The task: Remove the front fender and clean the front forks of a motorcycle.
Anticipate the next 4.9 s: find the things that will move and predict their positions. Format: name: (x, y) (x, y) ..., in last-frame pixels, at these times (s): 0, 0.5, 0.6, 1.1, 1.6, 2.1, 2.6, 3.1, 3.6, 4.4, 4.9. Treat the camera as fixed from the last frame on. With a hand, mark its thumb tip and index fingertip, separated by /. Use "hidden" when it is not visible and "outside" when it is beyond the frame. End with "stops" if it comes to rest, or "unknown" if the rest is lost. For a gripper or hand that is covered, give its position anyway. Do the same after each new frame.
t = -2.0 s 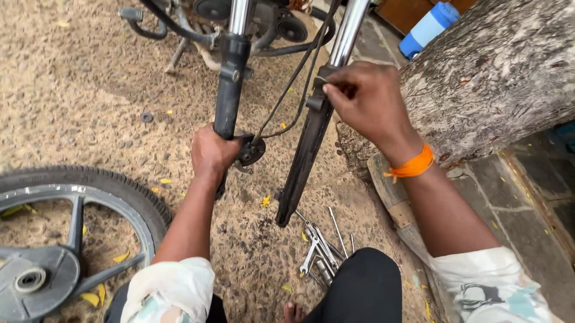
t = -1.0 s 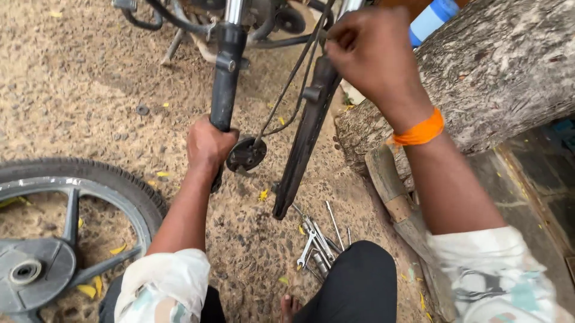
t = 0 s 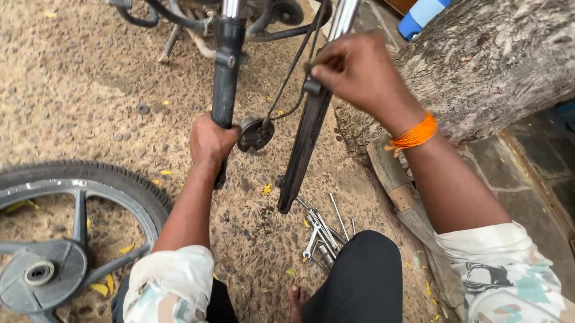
small dark round scraper: (309, 67) (348, 54) (346, 62) (343, 61) (314, 112) (324, 86) (324, 90) hidden hidden (292, 176) (282, 189)
left hand: (234, 134)/(224, 127) (231, 129)/(222, 128) (231, 127)/(221, 129) (227, 127)/(218, 128) (229, 128)/(218, 128) (230, 128)/(220, 127) (231, 128)/(222, 125) (230, 129)/(221, 122) (229, 126)/(220, 123) (225, 122)/(216, 121) (225, 123)/(215, 120)
right hand: (332, 44)/(329, 47) (356, 62)/(356, 57) (352, 61)/(351, 55) (340, 81)/(341, 81) (320, 112)/(321, 115) (329, 91)/(330, 82) (320, 110)/(324, 116) (321, 147)/(326, 147) (301, 186)/(304, 183) (294, 191)/(298, 188) (285, 199)/(289, 198)

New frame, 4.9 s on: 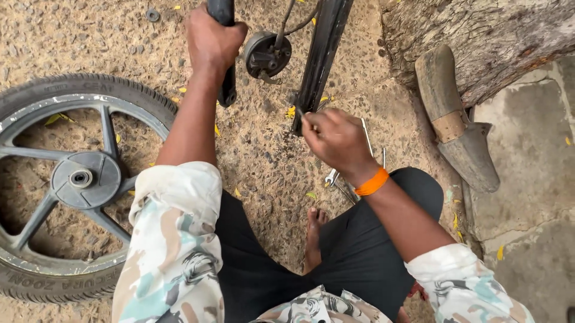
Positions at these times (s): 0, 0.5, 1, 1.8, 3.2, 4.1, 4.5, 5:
small dark round scraper: (301, 114) hidden hidden (318, 138) hidden (294, 137) hidden hidden
right hand: (304, 126)/(308, 125) (295, 133)/(299, 138) (298, 150)/(301, 150) (328, 140)/(325, 141) (346, 19)/outside (301, 144)/(295, 129) (333, 66)/(334, 39) (342, 19)/outside

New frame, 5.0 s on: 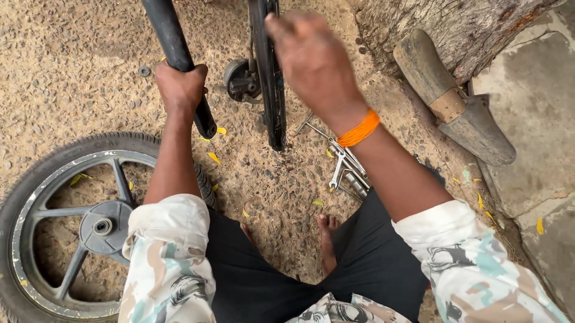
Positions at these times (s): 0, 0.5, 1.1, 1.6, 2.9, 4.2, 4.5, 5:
small dark round scraper: hidden hidden (291, 81) hidden (332, 105) (345, 91) (345, 93) (341, 93)
left hand: (200, 74)/(194, 73) (200, 69)/(192, 72) (199, 71)/(191, 67) (214, 75)/(185, 73) (287, 150)/(290, 130) (286, 167)/(287, 154) (268, 123)/(264, 120) (268, 152)/(266, 156)
right hand: (281, 48)/(275, 24) (287, 113)/(281, 94) (298, 98)/(292, 87) (296, 148)/(297, 148) (326, 103)/(326, 101) (341, 90)/(341, 88) (339, 92)/(342, 90) (336, 94)/(338, 91)

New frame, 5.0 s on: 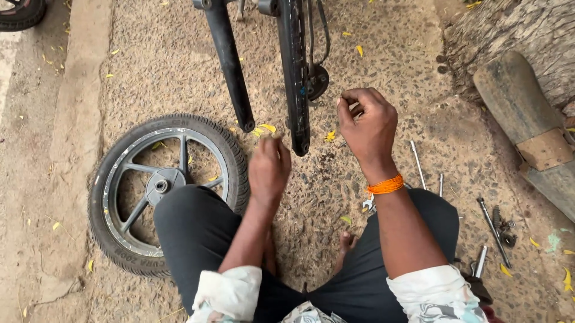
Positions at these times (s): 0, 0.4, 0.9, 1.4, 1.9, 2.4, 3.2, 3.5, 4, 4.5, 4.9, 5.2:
small dark round scraper: (347, 101) (329, 100) (306, 98) outside outside outside (296, 4) (286, 29) outside (289, 58) (325, 72) (323, 65)
black fork leg with worn sticker: (295, 61) (295, 61) (295, 61) (295, 61) (295, 61) (295, 61) (295, 61) (295, 61) (295, 61) (287, 62) (288, 62) (283, 63)
left hand: (281, 149)/(280, 152) (293, 190)/(297, 181) (297, 108)/(300, 104) (290, 108)/(294, 106) (256, 96)/(258, 92) (257, 101)/(251, 86) (257, 106)/(261, 92) (256, 105)/(259, 93) (257, 105)/(260, 93) (284, 108)/(272, 98) (307, 118)/(285, 103) (296, 120)/(296, 108)
right hand: (341, 101)/(344, 99) (337, 106)/(341, 103) (299, 110)/(302, 102) outside outside outside (300, 13)/(298, 3) (291, 33)/(289, 22) (291, 0)/outside (290, 58)/(292, 54) (330, 74)/(332, 65) (328, 64)/(331, 55)

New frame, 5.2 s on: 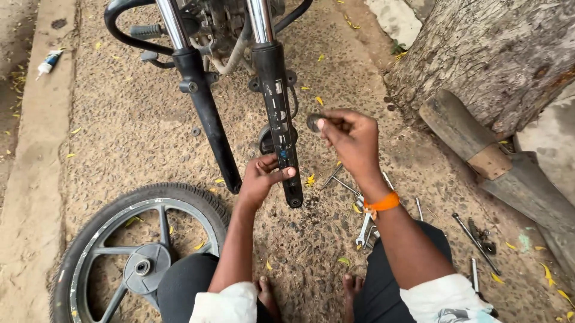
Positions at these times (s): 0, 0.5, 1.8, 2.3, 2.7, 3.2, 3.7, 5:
small dark round scraper: (315, 122) (284, 91) hidden hidden hidden hidden (304, 191) (313, 199)
black fork leg with worn sticker: (279, 124) (281, 125) (294, 126) stops
left hand: (294, 171)/(290, 160) (292, 173)/(292, 162) (264, 175)/(261, 156) (262, 173)/(257, 152) (265, 171)/(262, 153) (257, 172)/(254, 153) (258, 170)/(254, 150) (262, 176)/(259, 153)
right hand: (321, 121)/(321, 113) (292, 103)/(285, 93) (314, 161)/(300, 149) (314, 144)/(309, 127) (311, 90)/(306, 81) (291, 160)/(280, 151) (317, 199)/(301, 186) (320, 200)/(316, 197)

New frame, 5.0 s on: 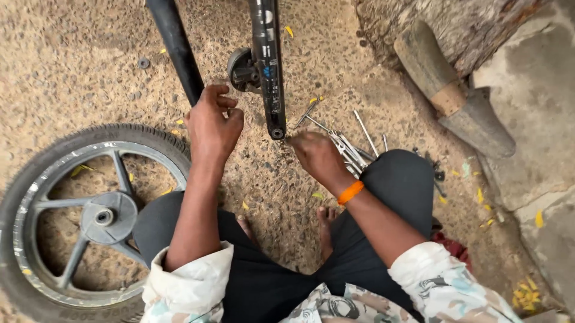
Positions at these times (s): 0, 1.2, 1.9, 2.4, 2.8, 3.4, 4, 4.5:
small dark round scraper: (288, 139) (284, 85) (291, 129) hidden hidden hidden hidden hidden
right hand: (296, 139)/(291, 137) (290, 98)/(287, 88) (294, 134)/(290, 128) (283, 134)/(282, 132) (293, 121)/(290, 119) (288, 141)/(294, 139) (291, 128)/(285, 123) (283, 126)/(284, 122)

